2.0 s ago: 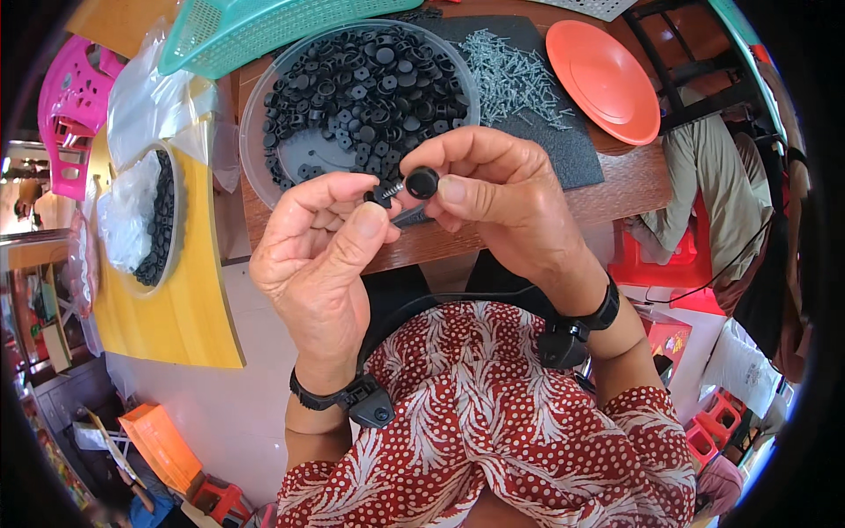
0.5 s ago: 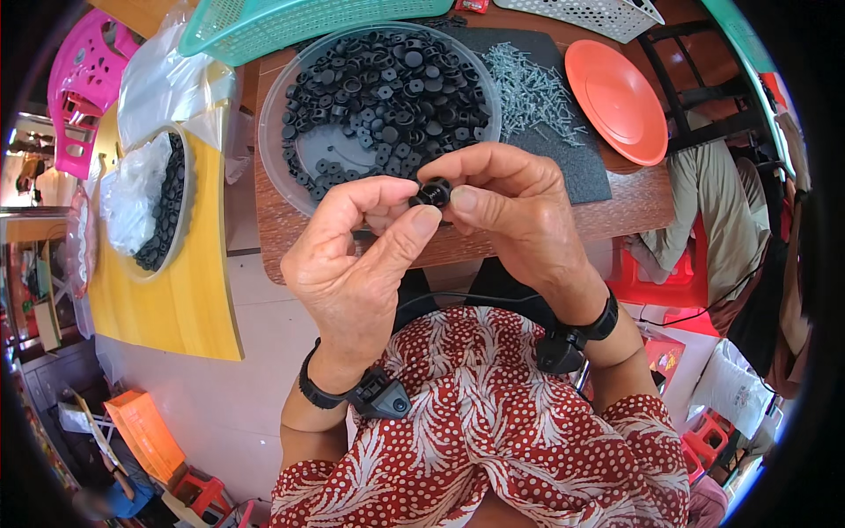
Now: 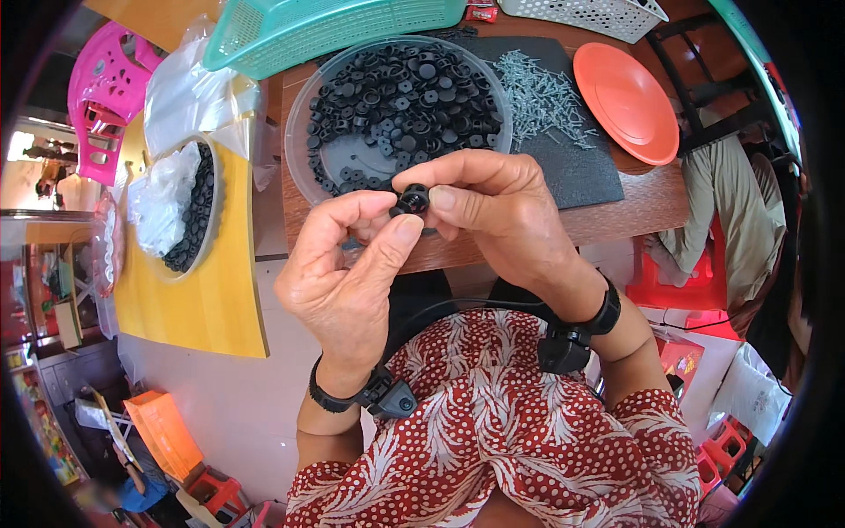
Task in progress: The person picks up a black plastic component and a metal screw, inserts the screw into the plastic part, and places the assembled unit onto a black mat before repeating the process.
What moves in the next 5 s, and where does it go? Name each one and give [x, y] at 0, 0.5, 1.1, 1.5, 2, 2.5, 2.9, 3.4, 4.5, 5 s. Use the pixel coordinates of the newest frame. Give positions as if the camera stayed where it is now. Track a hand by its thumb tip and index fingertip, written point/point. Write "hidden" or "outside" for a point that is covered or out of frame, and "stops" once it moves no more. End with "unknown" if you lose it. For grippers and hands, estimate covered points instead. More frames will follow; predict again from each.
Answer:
black plastic disc with screw: [400, 209] [386, 217] [384, 217] [392, 218] [394, 215] [398, 212] [403, 212] [405, 212] [417, 205] [420, 213]
round black plastic cap: [415, 198] [403, 206] [399, 206] [402, 208] [401, 207] [404, 206] [408, 206] [409, 207] [419, 201] [422, 209]
left hand: [409, 219]/[383, 199] [394, 229]/[368, 209] [393, 227]/[368, 208] [404, 227]/[376, 209] [408, 226]/[379, 196] [414, 224]/[382, 185] [419, 223]/[391, 185] [421, 223]/[397, 186] [431, 215]/[408, 192] [434, 220]/[408, 202]
right hand: [431, 197]/[411, 180] [420, 204]/[396, 189] [417, 205]/[396, 188] [421, 211]/[398, 195] [421, 206]/[404, 187] [423, 204]/[410, 186] [426, 204]/[416, 187] [427, 205]/[417, 188] [435, 200]/[427, 188] [435, 207]/[431, 196]

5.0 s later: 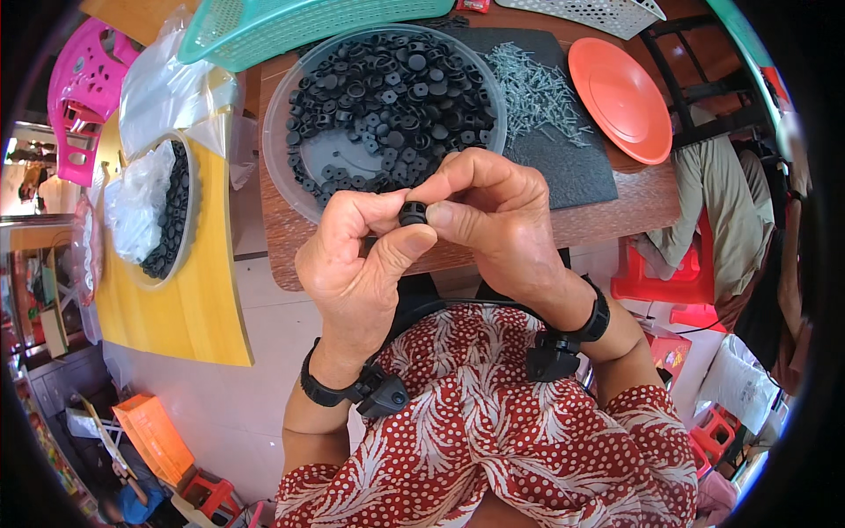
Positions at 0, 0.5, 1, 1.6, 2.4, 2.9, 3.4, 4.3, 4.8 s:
black plastic disc with screw: [411, 216] [412, 211] [438, 192] hidden hidden hidden hidden hidden hidden
round black plastic cap: [413, 213] [415, 207] [440, 189] hidden hidden hidden hidden hidden hidden
left hand: [426, 225]/[398, 204] [430, 218]/[401, 197] [450, 226]/[432, 180] [421, 219]/[404, 182] [386, 221]/[373, 193] unknown
right hand: [427, 210]/[424, 199] [437, 215]/[426, 190] [448, 199]/[440, 180] [546, 62]/[541, 63] outside unknown

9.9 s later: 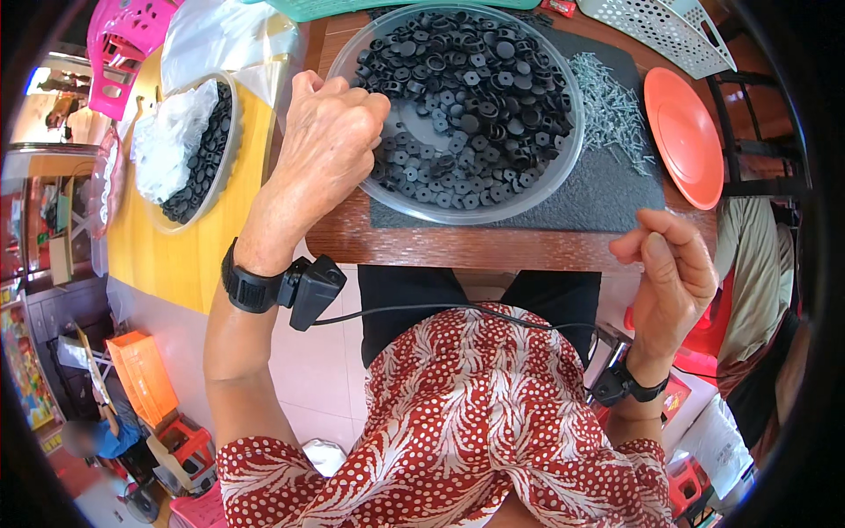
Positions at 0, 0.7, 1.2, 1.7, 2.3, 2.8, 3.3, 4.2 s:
black plastic disc with hole: hidden hidden [511, 196] [516, 189] [493, 191] [486, 188] [490, 194] [507, 216]
left hand: [363, 132]/[369, 121] [480, 185]/[472, 144] [504, 205]/[499, 168] [518, 200]/[513, 167] [501, 197]/[485, 178] [485, 194]/[477, 164] [479, 195]/[484, 178] [497, 216]/[505, 195]
right hand: [655, 236]/[645, 211] [558, 220]/[560, 187] [529, 201]/[530, 181] [532, 198]/[534, 179] [599, 182]/[604, 176] [617, 162]/[613, 154] [622, 181]/[615, 167] [548, 221]/[542, 202]

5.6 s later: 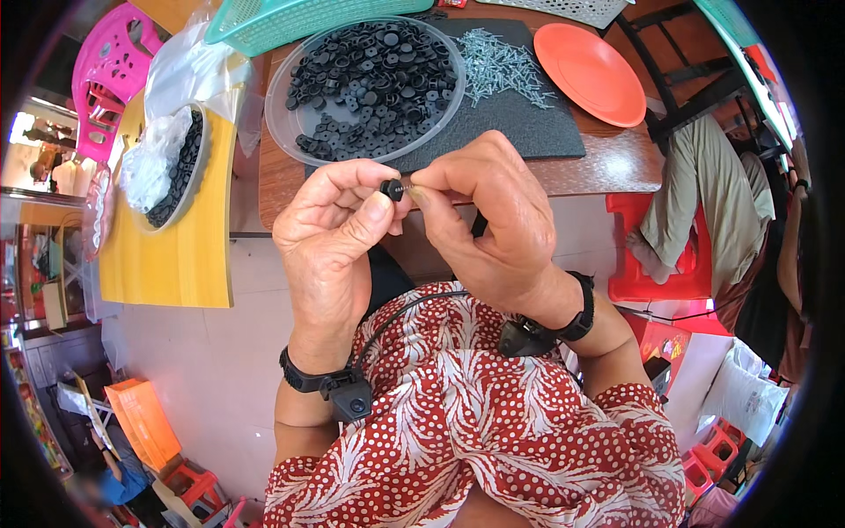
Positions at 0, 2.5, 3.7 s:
black plastic disc with hole: [391, 190] [287, 164] [301, 157]
small metal screw: [405, 187] [296, 158] [311, 151]
left hand: [387, 197]/[383, 169] [272, 170]/[281, 161] [290, 162]/[295, 151]

